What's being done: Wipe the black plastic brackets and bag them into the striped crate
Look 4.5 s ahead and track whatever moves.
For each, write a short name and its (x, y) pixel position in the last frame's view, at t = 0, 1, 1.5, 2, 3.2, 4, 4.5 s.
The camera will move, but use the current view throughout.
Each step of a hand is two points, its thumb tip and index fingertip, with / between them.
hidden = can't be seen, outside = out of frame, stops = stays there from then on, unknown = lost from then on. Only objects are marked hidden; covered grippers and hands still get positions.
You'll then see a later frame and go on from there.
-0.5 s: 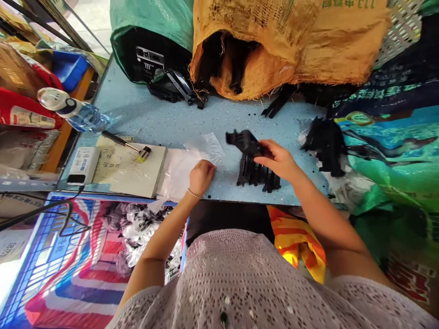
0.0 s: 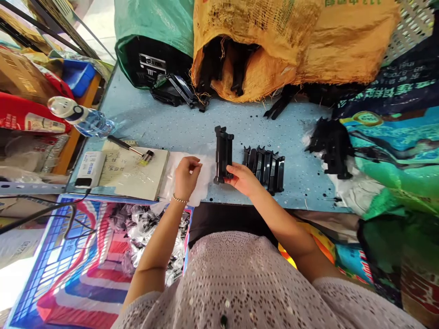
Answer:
black plastic bracket: (222, 155) (212, 179) (153, 230) hidden hidden hidden hidden
black plastic bracket: (248, 160) (248, 160) (248, 160) (227, 159) (204, 163) (194, 193) hidden
small clear plastic bag: (200, 175) (199, 157) (158, 221) hidden hidden hidden hidden
left hand: (200, 165)/(200, 165) (204, 185)/(213, 166) (156, 244)/(162, 233) unknown
right hand: (225, 166)/(221, 166) (221, 177)/(218, 166) (240, 175)/(227, 167) (238, 169)/(236, 157) (207, 175)/(206, 170) (208, 202)/(202, 180) (258, 172)/(262, 164)

